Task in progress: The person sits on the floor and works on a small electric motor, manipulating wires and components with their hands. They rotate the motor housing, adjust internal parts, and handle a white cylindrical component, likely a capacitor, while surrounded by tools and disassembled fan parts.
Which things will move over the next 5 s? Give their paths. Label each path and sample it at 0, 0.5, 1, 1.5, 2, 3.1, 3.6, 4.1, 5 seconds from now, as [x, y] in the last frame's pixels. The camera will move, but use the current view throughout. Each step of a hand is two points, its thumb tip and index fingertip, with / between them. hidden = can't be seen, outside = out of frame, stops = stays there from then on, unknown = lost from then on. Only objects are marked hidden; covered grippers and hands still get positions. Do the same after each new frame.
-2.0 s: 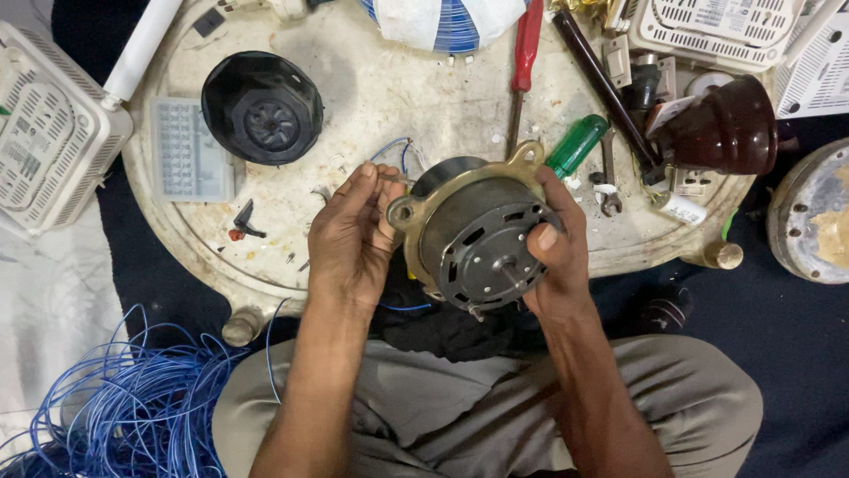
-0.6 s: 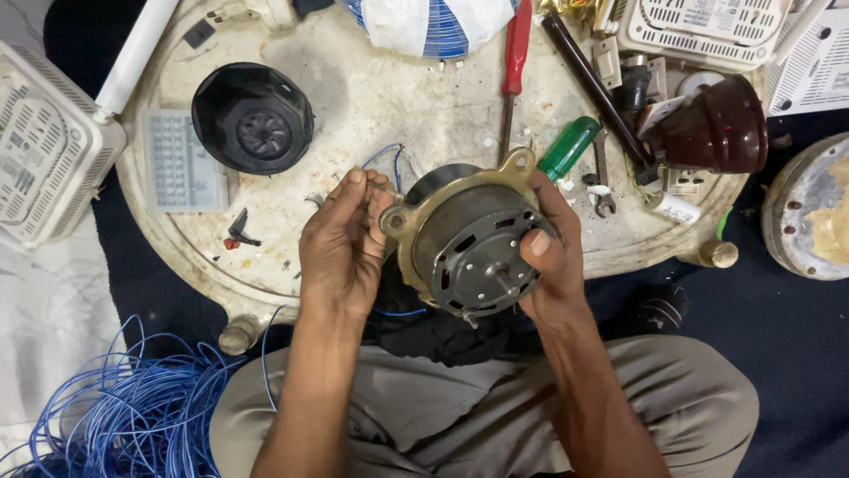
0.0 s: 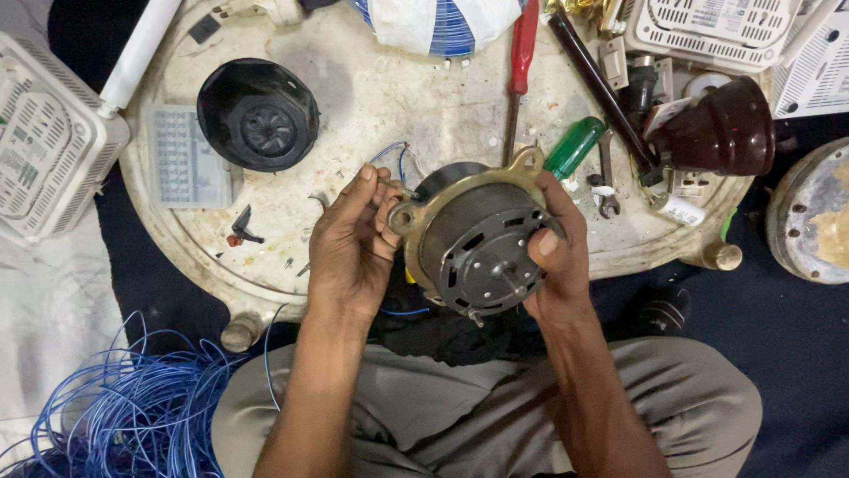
left hand: [365, 172]/[382, 175] [363, 173]/[381, 174] [366, 171]/[381, 175] [367, 174]/[381, 174] [386, 177]/[402, 178] [385, 177]/[398, 176] [382, 177]/[397, 176] [377, 178]/[386, 173] [381, 181]/[394, 180]

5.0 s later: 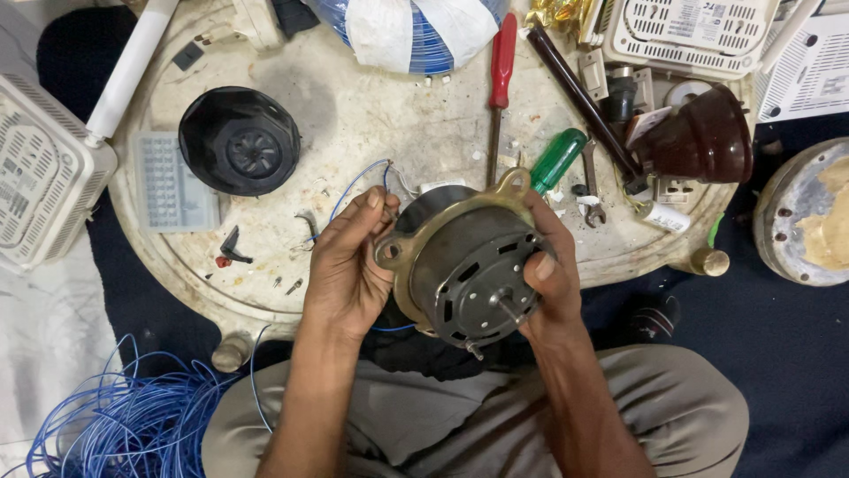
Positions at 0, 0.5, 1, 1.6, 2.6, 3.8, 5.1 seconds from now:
dark electric motor with brass flange: [467, 262] [462, 265] [456, 267] [459, 262] [457, 267] [446, 244] [453, 283]
left hand: [369, 198]/[383, 197] [365, 196]/[378, 192] [363, 198]/[373, 196] [371, 205]/[378, 201] [370, 209]/[374, 215] [435, 292]/[396, 170] [377, 213]/[383, 196]
right hand: [544, 265]/[494, 192] [543, 266]/[495, 192] [535, 265]/[490, 195] [529, 254]/[494, 192] [518, 259]/[489, 195] [464, 261]/[479, 182] [485, 273]/[459, 207]

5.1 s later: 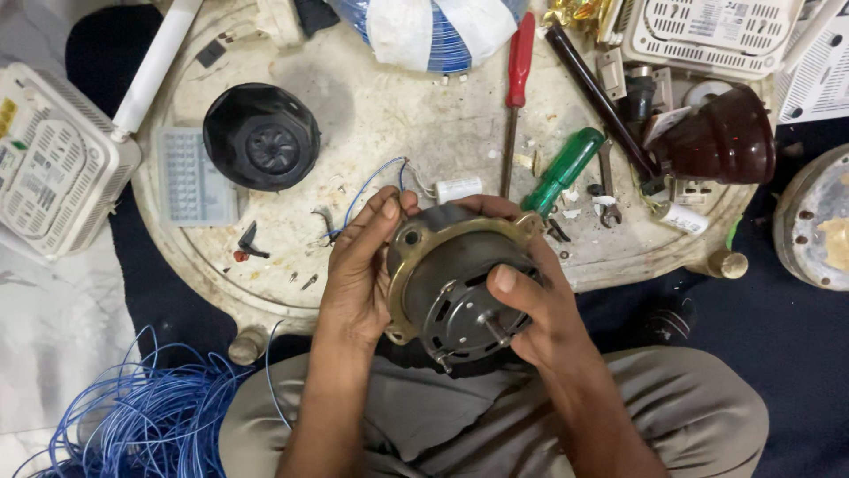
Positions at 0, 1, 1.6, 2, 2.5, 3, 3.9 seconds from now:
dark electric motor with brass flange: [464, 281] [455, 275] [459, 271] [468, 270] [502, 241] [487, 257] [452, 259]
left hand: [389, 209]/[395, 193] [373, 211]/[382, 194] [375, 209]/[388, 192] [383, 207]/[381, 202] [396, 218]/[380, 202] [392, 213]/[381, 201] [451, 276]/[420, 192]
right hand: [498, 272]/[472, 205] [532, 237]/[462, 226] [530, 234]/[465, 211] [533, 241]/[474, 215] [526, 203]/[453, 211] [563, 203]/[469, 189] [476, 229]/[464, 194]

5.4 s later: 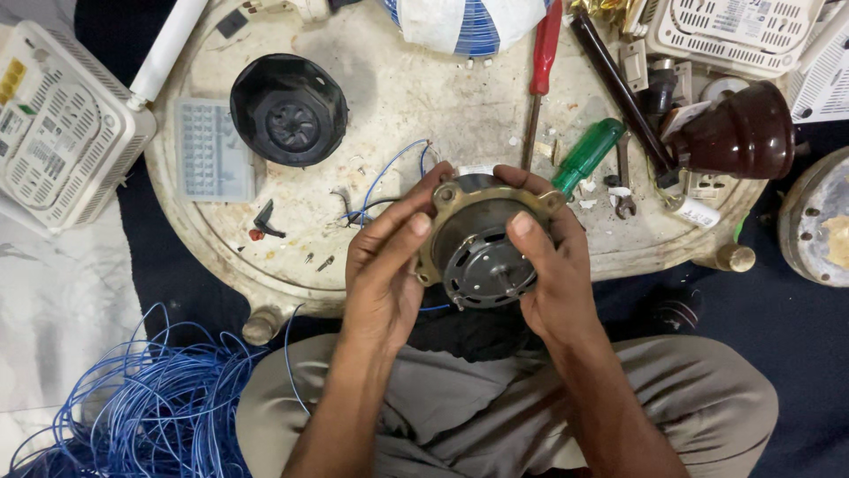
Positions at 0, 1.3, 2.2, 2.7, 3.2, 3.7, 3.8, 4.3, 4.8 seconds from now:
dark electric motor with brass flange: [483, 240] [472, 256] [470, 258] [471, 256] [477, 256] [475, 240] [472, 241] [485, 248] [476, 257]
left hand: [423, 221]/[436, 185] [408, 208]/[412, 192] [405, 211]/[412, 199] [406, 213]/[416, 193] [397, 210]/[422, 195] [483, 264]/[441, 180] [480, 262]/[435, 179] [494, 261]/[446, 184] [418, 201]/[433, 186]
right hand: [513, 219]/[505, 173] [504, 237]/[479, 186] [497, 231]/[476, 191] [508, 220]/[478, 190] [511, 225]/[487, 192] [514, 206]/[493, 185] [510, 209]/[491, 184] [526, 217]/[502, 187] [513, 229]/[492, 190]

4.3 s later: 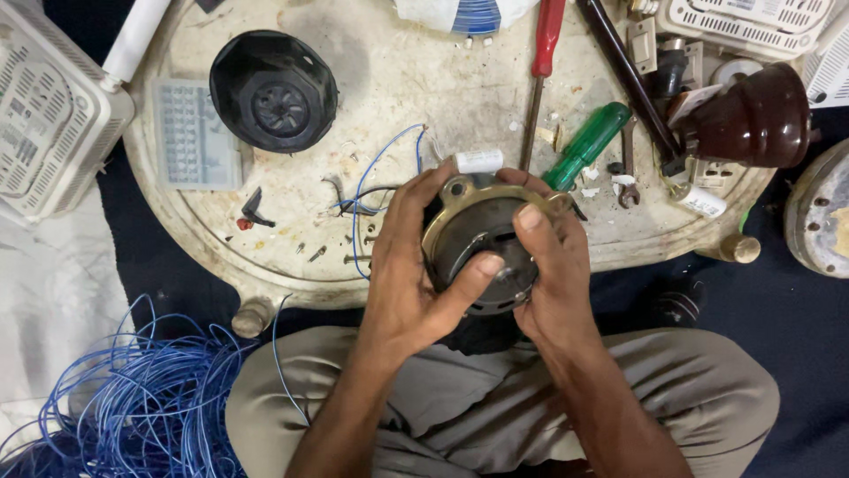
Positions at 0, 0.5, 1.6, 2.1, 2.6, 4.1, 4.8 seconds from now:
dark electric motor with brass flange: [486, 243] [475, 251] [473, 267] [466, 260] [477, 250] [465, 264] [471, 258]
left hand: [495, 258]/[443, 173] [414, 189]/[429, 173] [405, 195]/[411, 185] [408, 192]/[417, 190] [463, 266]/[431, 178] [408, 206]/[404, 177] [404, 203]/[397, 173]
right hand: [531, 210]/[505, 174] [516, 224]/[494, 178] [495, 247]/[480, 190] [493, 243]/[475, 187] [510, 220]/[492, 182] [534, 209]/[477, 193] [539, 203]/[477, 196]

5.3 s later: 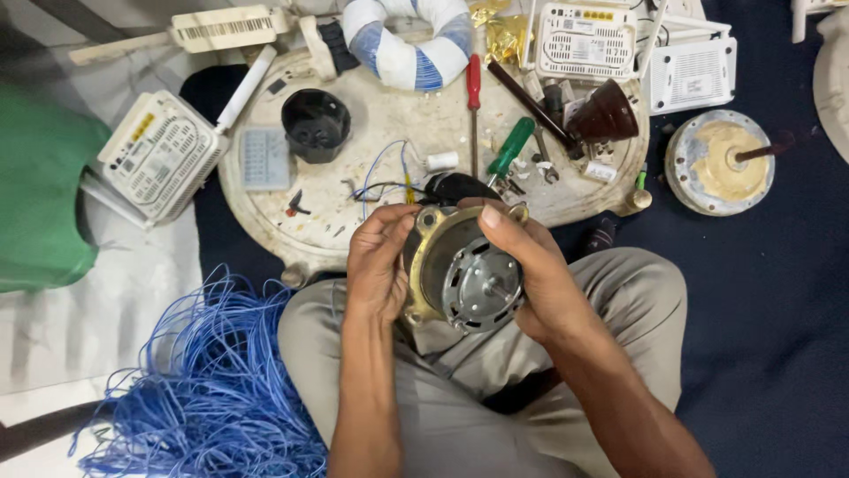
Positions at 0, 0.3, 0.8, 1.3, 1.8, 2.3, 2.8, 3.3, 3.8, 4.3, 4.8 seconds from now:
dark electric motor with brass flange: [464, 267] [456, 268] [466, 255] [463, 251] [460, 246] [471, 255] [474, 258] [473, 259] [472, 251] [471, 249] [466, 248]
left hand: [409, 220]/[413, 210] [402, 222]/[403, 212] [415, 217]/[431, 201] [418, 210]/[437, 203] [408, 196]/[432, 193] [421, 199]/[430, 193] [417, 210]/[420, 200] [400, 210]/[413, 199] [457, 273]/[439, 190] [461, 282]/[446, 185] [459, 282]/[440, 183]
right hand: [491, 213]/[459, 209] [476, 220]/[454, 212] [484, 212]/[460, 207] [475, 221]/[453, 215] [474, 218]/[452, 207] [506, 230]/[471, 216] [526, 216]/[479, 219] [507, 228]/[471, 218] [495, 228]/[487, 199] [497, 242]/[487, 199] [491, 249]/[484, 195]

